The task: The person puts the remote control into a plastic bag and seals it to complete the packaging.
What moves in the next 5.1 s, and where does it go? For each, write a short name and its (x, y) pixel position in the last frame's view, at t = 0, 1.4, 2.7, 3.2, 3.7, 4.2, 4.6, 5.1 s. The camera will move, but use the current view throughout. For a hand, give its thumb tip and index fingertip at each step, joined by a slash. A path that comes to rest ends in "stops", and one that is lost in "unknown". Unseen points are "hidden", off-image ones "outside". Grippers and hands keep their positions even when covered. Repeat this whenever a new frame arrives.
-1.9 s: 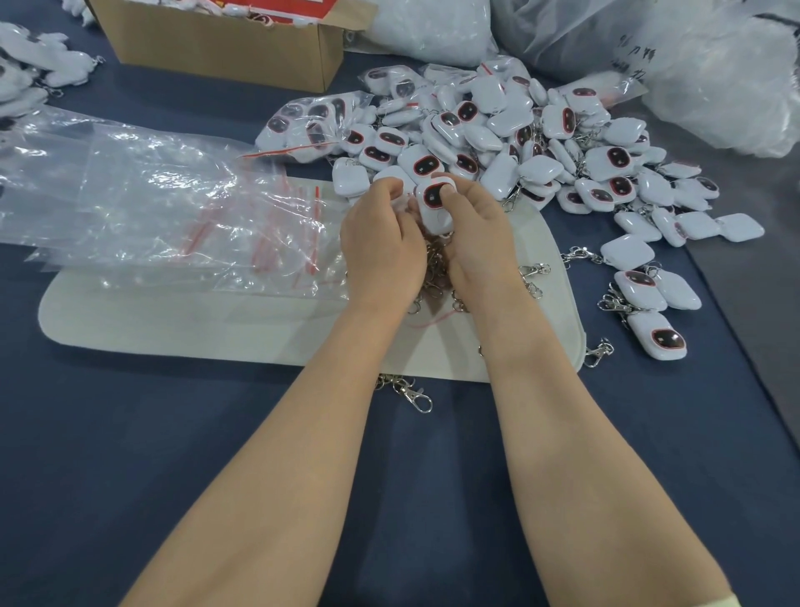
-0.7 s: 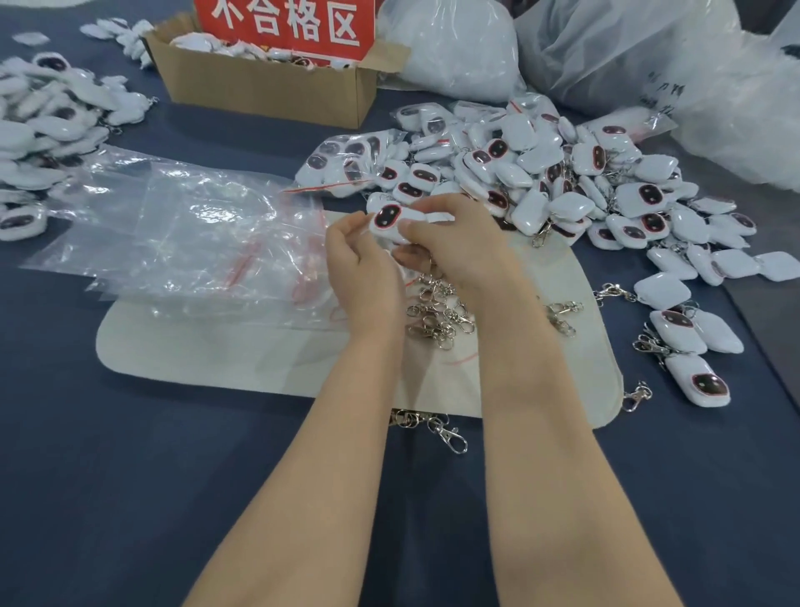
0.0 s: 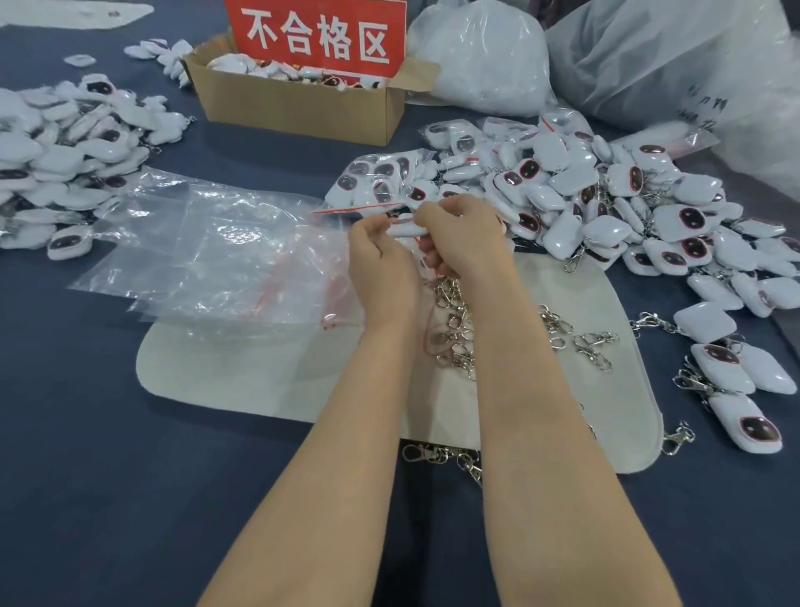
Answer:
clear zip bag with red seal: (375, 265) (412, 278) (424, 277) (423, 279) (423, 274) (427, 277) (406, 284) (415, 278)
white keychain remote: hidden (437, 251) (485, 252) (485, 248) (462, 236) hidden hidden hidden
left hand: (376, 239)/(387, 216) (397, 260)/(409, 240) (431, 258)/(443, 243) (433, 258)/(444, 244) (419, 251)/(429, 232) (430, 243)/(448, 219) (433, 249)/(451, 232) (425, 251)/(438, 227)
right hand: (418, 218)/(421, 220) (432, 260)/(451, 235) (491, 241)/(474, 244) (471, 257)/(466, 238) (450, 238)/(483, 222) (442, 285)/(429, 270) (504, 248)/(500, 230) (495, 264)/(504, 243)

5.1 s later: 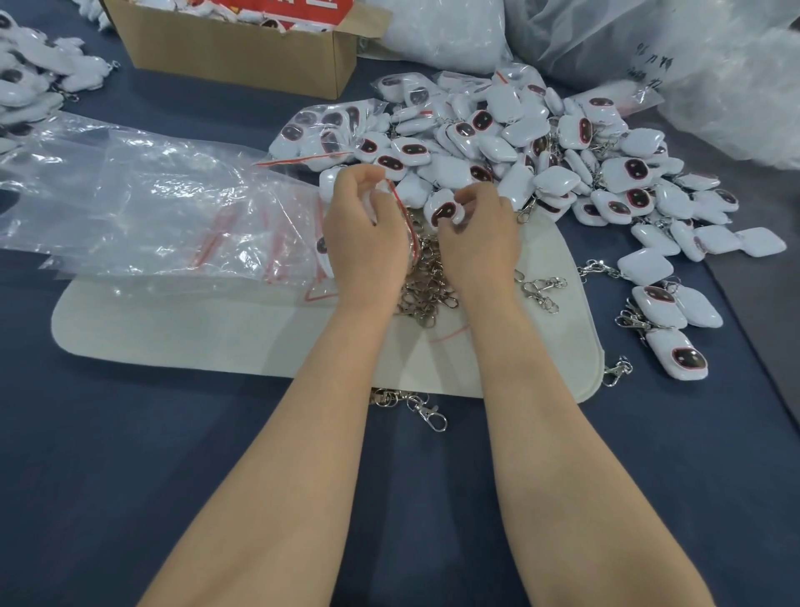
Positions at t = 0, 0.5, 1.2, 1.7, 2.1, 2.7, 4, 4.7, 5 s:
white keychain remote: (444, 209) (442, 209) (460, 186) (455, 191) (444, 191) (434, 196) (438, 202) stops
left hand: (373, 198)/(387, 172) (377, 195)/(392, 172) (384, 196)/(397, 175) stops
right hand: (448, 215)/(458, 195) (443, 212)/(459, 197) (447, 184)/(463, 157) (440, 183)/(438, 183) (421, 188)/(424, 186) (433, 185)/(418, 183) (440, 190)/(427, 191) (422, 196)/(429, 187) (424, 194)/(421, 190)

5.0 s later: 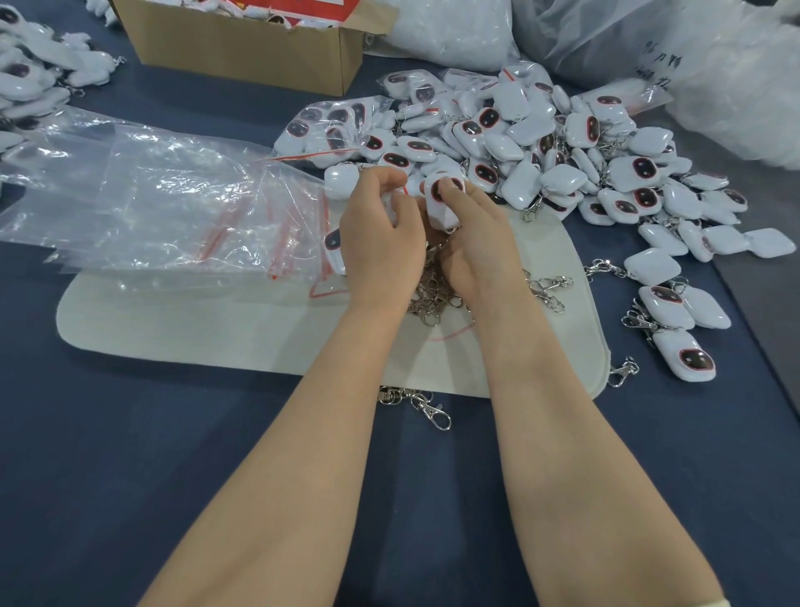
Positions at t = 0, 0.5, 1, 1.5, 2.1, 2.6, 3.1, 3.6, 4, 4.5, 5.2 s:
white keychain remote: (444, 200) (443, 195) (439, 200) (439, 201) (442, 196) (437, 196) (438, 196) (437, 197) (434, 196) (427, 191) (420, 191)
left hand: (394, 195)/(406, 174) (394, 195)/(407, 175) (396, 195)/(407, 175) (397, 195)/(409, 175) (399, 194)/(410, 175) (398, 194)/(412, 176) (408, 195)/(415, 180) (403, 196)/(417, 181) (405, 197)/(415, 183) (413, 185)/(408, 182) (411, 187)/(410, 184)
right hand: (430, 191)/(427, 187) (426, 192)/(431, 183) (425, 196)/(423, 196) (439, 190)/(427, 192) (423, 195)/(432, 191) (438, 186)/(428, 191) (419, 196)/(419, 195) (418, 196)/(421, 196) (414, 199)/(419, 194) (423, 192)/(411, 189) (429, 189)/(406, 178)

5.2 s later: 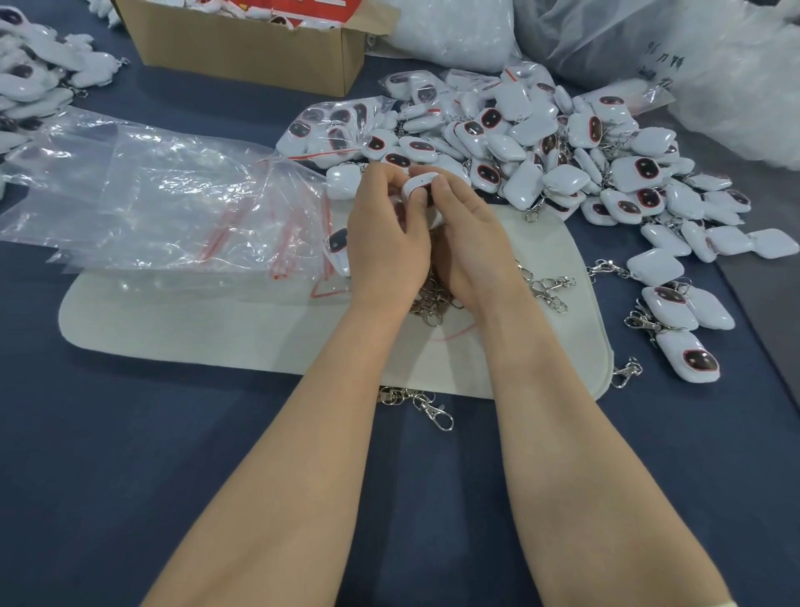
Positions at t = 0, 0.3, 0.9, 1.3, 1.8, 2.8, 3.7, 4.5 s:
white keychain remote: (421, 192) (431, 196) (438, 194) (441, 195) (441, 200) (452, 194) (445, 194) (444, 195)
right hand: (430, 189)/(408, 178) (417, 198)/(408, 190) (431, 189)/(421, 183) (422, 198)/(424, 202) (425, 195)/(423, 207) (435, 190)/(438, 188) (429, 195)/(423, 184) (425, 193)/(426, 185)

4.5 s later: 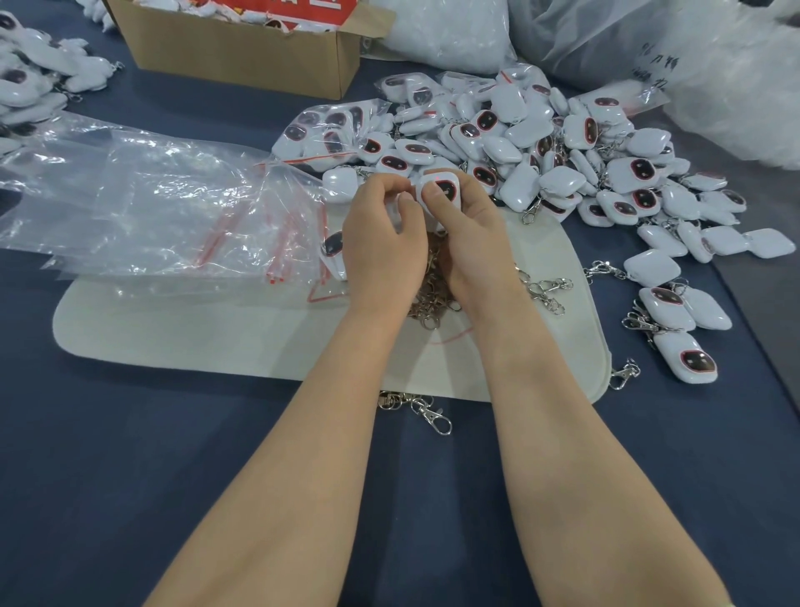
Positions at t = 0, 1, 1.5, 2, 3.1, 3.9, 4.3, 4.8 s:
white keychain remote: (440, 198) (436, 202) (439, 203) (435, 197) (433, 183) (455, 181) (433, 194) hidden
left hand: (403, 195)/(412, 186) (403, 194)/(415, 186) (404, 194)/(413, 184) (404, 193)/(414, 185) (404, 192)/(412, 182) (416, 238)/(391, 202) (386, 196)/(383, 185) (391, 179)/(387, 161)
right hand: (421, 196)/(422, 188) (441, 195)/(419, 193) (429, 196)/(423, 195) (430, 196)/(418, 192) (425, 205)/(419, 174) (469, 178)/(475, 187) (442, 192)/(451, 191) (399, 206)/(382, 202)

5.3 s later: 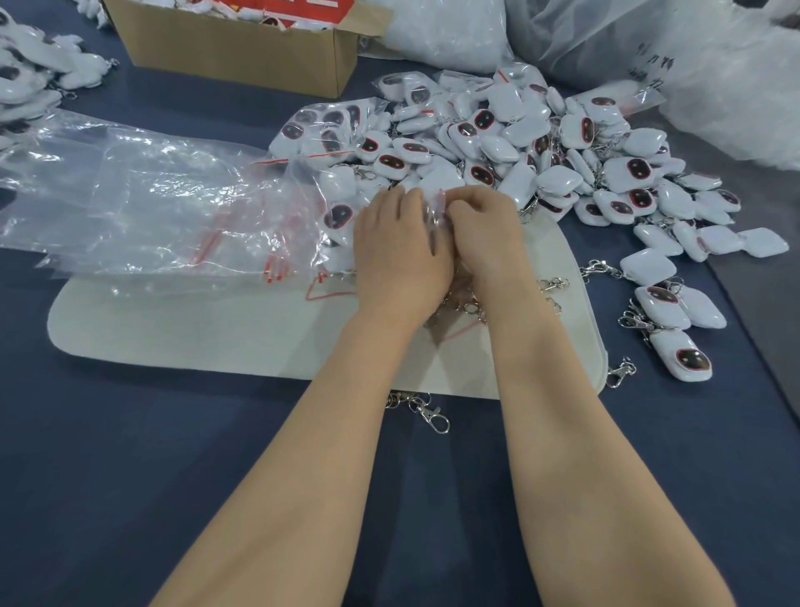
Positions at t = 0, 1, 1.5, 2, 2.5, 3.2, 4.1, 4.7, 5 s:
white keychain remote: (479, 175) (479, 175) (485, 166) (502, 181) (494, 186) (492, 189) (459, 187) (458, 186) (472, 178)
left hand: (438, 213)/(416, 188) (416, 247)/(389, 191) (434, 238)/(434, 186) (457, 243)/(453, 208) (462, 259)/(466, 245) (441, 235)/(432, 204) (439, 243)/(423, 209) (439, 242)/(422, 210) (418, 235)/(419, 220)
right hand: (453, 210)/(432, 200) (439, 219)/(430, 206) (485, 184)/(489, 165) (491, 191)/(502, 185) (489, 184)/(487, 186) (483, 174)/(482, 176) (459, 177)/(440, 179) (443, 195)/(439, 182) (467, 184)/(472, 166)

